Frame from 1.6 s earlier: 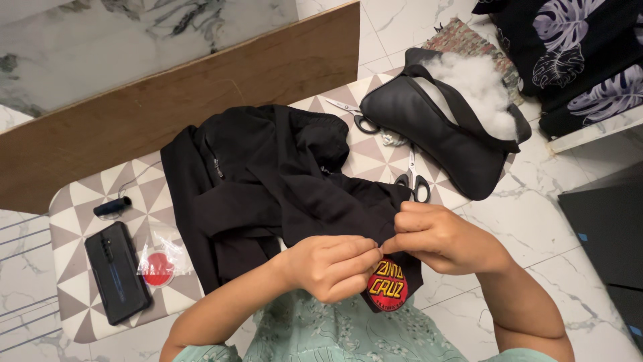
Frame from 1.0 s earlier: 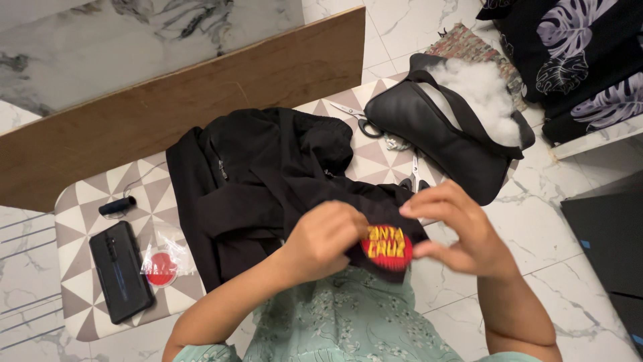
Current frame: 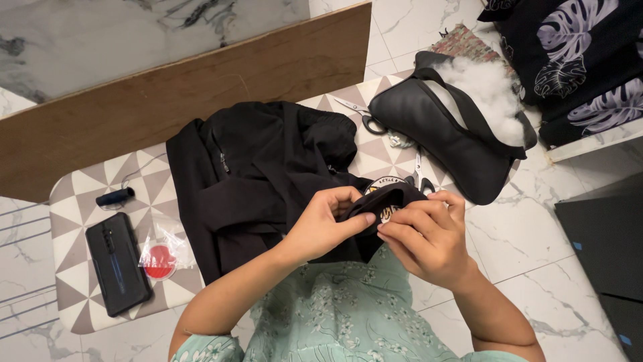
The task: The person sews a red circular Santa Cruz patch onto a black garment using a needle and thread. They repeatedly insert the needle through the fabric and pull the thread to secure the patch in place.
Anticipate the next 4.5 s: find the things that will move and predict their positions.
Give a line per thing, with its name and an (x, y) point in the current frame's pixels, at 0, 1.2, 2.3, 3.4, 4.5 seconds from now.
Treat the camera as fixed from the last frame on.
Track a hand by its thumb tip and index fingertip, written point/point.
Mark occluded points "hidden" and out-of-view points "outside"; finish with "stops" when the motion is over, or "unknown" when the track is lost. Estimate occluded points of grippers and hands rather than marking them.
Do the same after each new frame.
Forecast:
sewing needle with dark thread: (380, 230) (384, 210) (405, 228) (498, 232) (395, 222)
left hand: (373, 220)/(365, 219) (377, 196)/(366, 197) (359, 173)/(347, 177) (359, 175)/(348, 178) (378, 213)/(361, 220)
right hand: (381, 232)/(384, 227) (383, 208)/(391, 212) (438, 232)/(440, 226) (524, 231)/(528, 231) (399, 230)/(402, 223)

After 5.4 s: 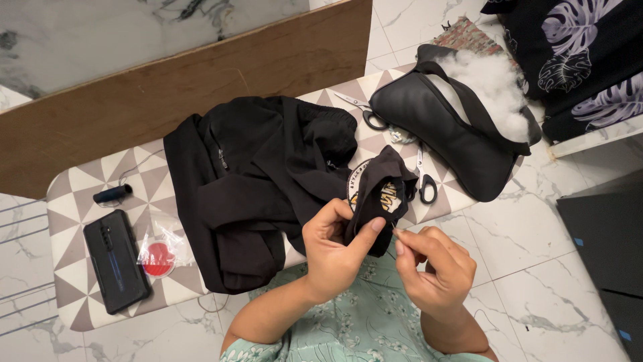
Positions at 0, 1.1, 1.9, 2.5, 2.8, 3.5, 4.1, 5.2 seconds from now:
sewing needle with dark thread: (394, 229) (395, 230) (396, 231) (397, 232) (398, 232) (401, 229) (404, 209) (418, 186)
right hand: (400, 239)/(402, 231) (402, 240)/(403, 233) (403, 241)/(403, 234) (402, 242)/(403, 236) (400, 241)/(403, 238) (402, 238)/(408, 234) (408, 220)/(414, 210) (432, 178)/(430, 179)

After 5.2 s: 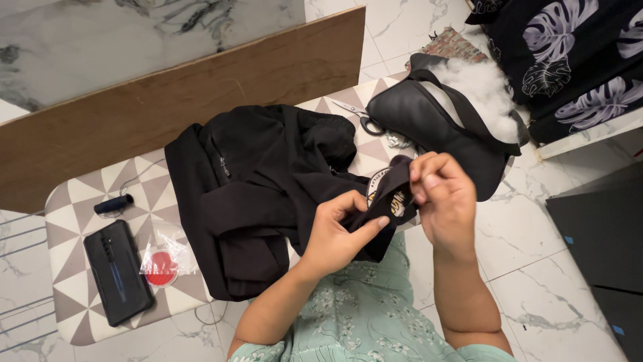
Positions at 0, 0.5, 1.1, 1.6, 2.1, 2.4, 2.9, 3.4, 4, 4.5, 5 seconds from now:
sewing needle with dark thread: (414, 186) (464, 199) (398, 224) (396, 221) (398, 222) (400, 224) (417, 238) (414, 251) (396, 261) (412, 237) (407, 214)
left hand: (385, 221)/(367, 221) (380, 218)/(364, 220) (377, 214)/(357, 221) (378, 216)/(356, 223) (378, 217)/(356, 223) (379, 217)/(356, 223) (376, 211)/(353, 220) (375, 210)/(354, 219) (374, 209)/(353, 218) (373, 209)/(353, 217) (379, 211)/(355, 222)
right hand: (427, 178)/(426, 179) (484, 187)/(493, 187) (403, 229)/(406, 224) (401, 224)/(405, 219) (403, 224)/(408, 219) (404, 227)/(409, 222) (422, 242)/(432, 241) (418, 254)/(432, 252) (395, 270)/(402, 265) (418, 244)/(421, 238) (413, 222)/(416, 220)

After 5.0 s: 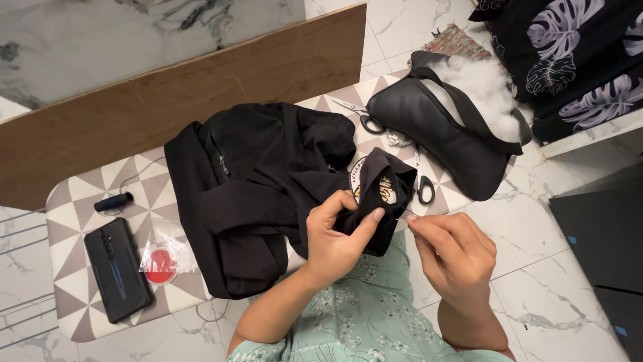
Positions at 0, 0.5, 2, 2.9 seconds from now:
sewing needle with dark thread: (407, 213) (402, 213) (480, 281) (526, 282)
left hand: (379, 210)/(354, 221) (380, 210)/(356, 222) (355, 156)/(334, 153) (344, 153)/(345, 142)
right hand: (413, 221)/(416, 219) (406, 222)/(408, 216) (535, 320)/(530, 309) (585, 318)/(593, 316)

